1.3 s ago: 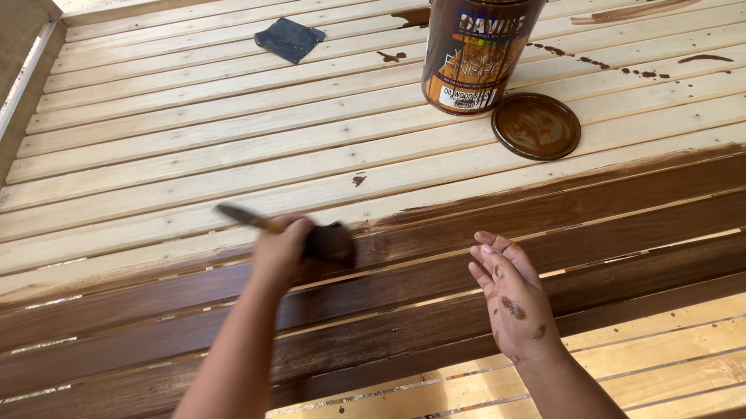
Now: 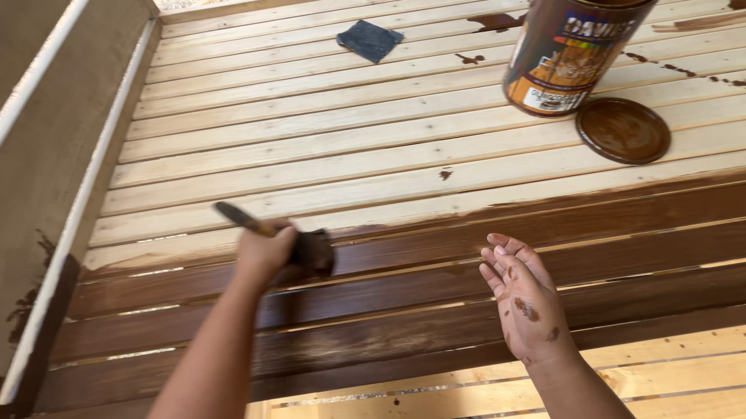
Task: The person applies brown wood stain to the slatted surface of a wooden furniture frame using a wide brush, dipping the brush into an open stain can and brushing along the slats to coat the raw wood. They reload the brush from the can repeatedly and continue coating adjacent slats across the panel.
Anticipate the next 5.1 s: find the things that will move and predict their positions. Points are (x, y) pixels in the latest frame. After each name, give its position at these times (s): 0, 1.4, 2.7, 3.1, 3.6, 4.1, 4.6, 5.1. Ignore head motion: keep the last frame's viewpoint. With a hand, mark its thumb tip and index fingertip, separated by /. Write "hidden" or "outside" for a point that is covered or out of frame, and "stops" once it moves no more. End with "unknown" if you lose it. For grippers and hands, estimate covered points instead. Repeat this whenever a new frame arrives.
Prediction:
wide paintbrush with black and yellow handle: (280, 239) (578, 200) (408, 259) (610, 217) (567, 226) (295, 273) (93, 287) (202, 266)
left hand: (292, 229)/(292, 229) (592, 197)/(574, 199) (430, 258)/(432, 249) (644, 215)/(640, 206) (589, 230)/(587, 219) (316, 270)/(317, 258) (109, 289)/(111, 280) (213, 263)/(204, 268)
right hand: (505, 254)/(496, 241) (649, 294)/(634, 276) (581, 291)/(569, 275) (695, 323)/(673, 305) (666, 312)/(650, 296) (490, 269)/(482, 256) (425, 272)/(420, 258) (509, 273)/(500, 260)

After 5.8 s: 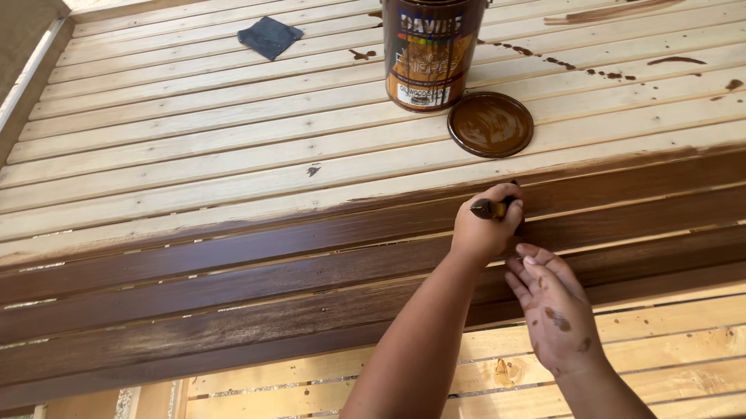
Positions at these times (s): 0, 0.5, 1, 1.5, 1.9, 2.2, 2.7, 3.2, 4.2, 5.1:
wide paintbrush with black and yellow handle: (499, 209) (185, 250) (455, 232) outside (579, 190) (316, 241) (535, 249) (716, 230) (330, 229) (393, 4)
left hand: (521, 202)/(517, 188) (210, 247)/(208, 236) (446, 235)/(446, 203) outside (602, 191)/(601, 179) (333, 237)/(328, 227) (532, 256)/(525, 227) outside (335, 214)/(333, 210) outside
right hand: (533, 262)/(526, 249) (516, 277)/(508, 261) (619, 263)/(599, 247) outside outside (713, 215)/(690, 201) outside/(727, 209) outside (604, 265)/(584, 246) (620, 252)/(607, 239)

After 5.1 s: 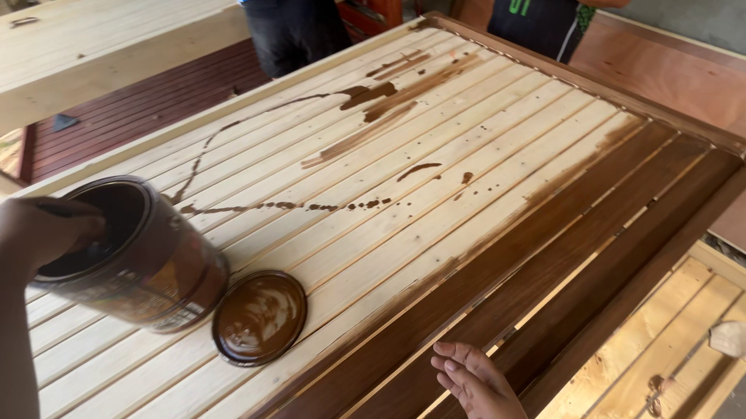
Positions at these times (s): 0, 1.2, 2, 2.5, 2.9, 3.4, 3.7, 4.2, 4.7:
wide paintbrush with black and yellow handle: (86, 233) hidden (109, 222) (26, 256) (31, 291) (219, 343) (218, 322) (233, 319) (210, 361)
left hand: (118, 213)/(118, 204) (154, 237)/(142, 236) (122, 202)/(110, 211) outside outside (202, 348)/(203, 349) (210, 318)/(209, 319) (232, 317)/(227, 315) (181, 381)/(187, 382)
right hand: (452, 364)/(441, 346) (417, 344)/(405, 331) (403, 340)/(392, 326) (337, 306)/(331, 320) (331, 300)/(330, 317) (344, 316)/(335, 332) (367, 336)/(353, 343) (408, 338)/(389, 340) (266, 254)/(250, 273)

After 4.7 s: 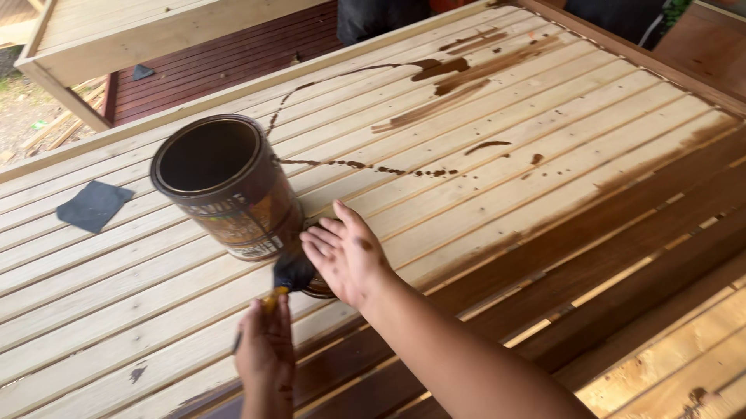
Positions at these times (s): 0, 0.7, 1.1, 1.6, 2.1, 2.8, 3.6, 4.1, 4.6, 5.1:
wide paintbrush with black and yellow handle: (279, 293) (297, 300) (273, 275) (276, 241) (303, 229) (262, 223) (360, 285) (412, 282) (447, 233) (494, 216)
open can of wood stain: (228, 189) (225, 166) stops
round stain-covered can lid: (321, 283) (321, 283) (321, 283) (323, 253) (310, 243) stops
left hand: (254, 305)/(259, 308) (277, 309)/(285, 307) (260, 279)/(258, 277) (276, 240)/(274, 238) (300, 233)/(298, 224) (254, 215)/(258, 209) (327, 281)/(355, 261) (400, 271)/(408, 269) (442, 219)/(444, 213) (493, 204)/(494, 200)
right hand: (343, 204)/(320, 222) (299, 163)/(290, 200) (408, 237)/(414, 243) (375, 257)/(375, 263) (369, 254)/(363, 264) (440, 271)/(410, 279) (576, 332)/(536, 327) (627, 277)/(598, 281) (655, 261)/(625, 262) (691, 227)/(660, 227)

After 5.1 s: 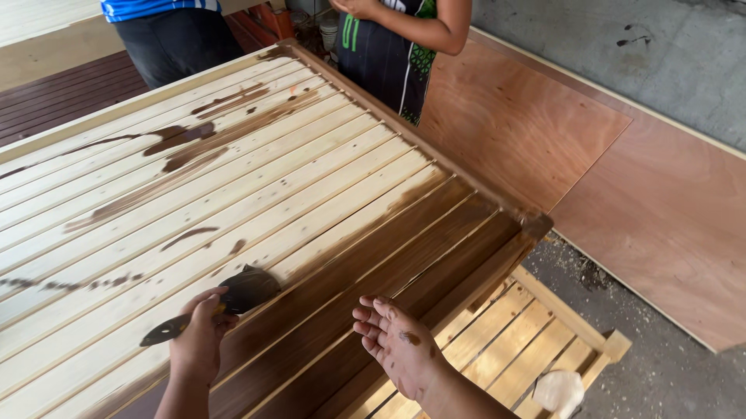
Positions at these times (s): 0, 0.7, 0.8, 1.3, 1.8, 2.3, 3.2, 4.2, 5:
wide paintbrush with black and yellow handle: (218, 308) (400, 178) (403, 172) (323, 227) (91, 365) (311, 240) (227, 302) (319, 240) (400, 185)
left hand: (212, 296)/(223, 288) (401, 168)/(406, 167) (409, 162)/(412, 164) (331, 220)/(330, 220) (118, 340)/(117, 348) (311, 247)/(304, 253) (251, 244)/(257, 246) (339, 224)/(334, 228) (417, 175)/(410, 178)
right hand: (380, 304)/(364, 303) (492, 252)/(470, 257) (499, 253)/(474, 257) (446, 261)/(427, 262) (378, 286)/(359, 288) (417, 271)/(400, 273) (470, 248)/(481, 223) (461, 239)/(472, 214) (464, 238)/(474, 217)

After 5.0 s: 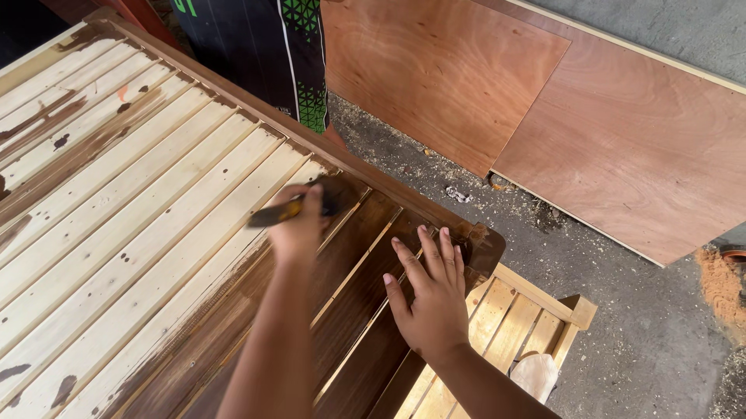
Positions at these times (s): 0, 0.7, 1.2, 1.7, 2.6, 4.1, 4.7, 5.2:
wide paintbrush with black and yellow handle: (300, 206) (322, 188) (197, 322) outside (289, 209) (307, 205) (218, 308) outside
left hand: (317, 188)/(311, 191) (339, 179)/(331, 183) (219, 307)/(211, 308) outside (310, 196)/(301, 199) (325, 190)/(317, 193) (239, 295)/(230, 293) outside
right hand: (389, 276)/(397, 241) (389, 273)/(394, 244) (387, 259)/(391, 234) (344, 316)/(345, 280) (339, 338)/(338, 306) (341, 338)/(339, 309) (352, 311)/(350, 283) (262, 399)/(258, 358)

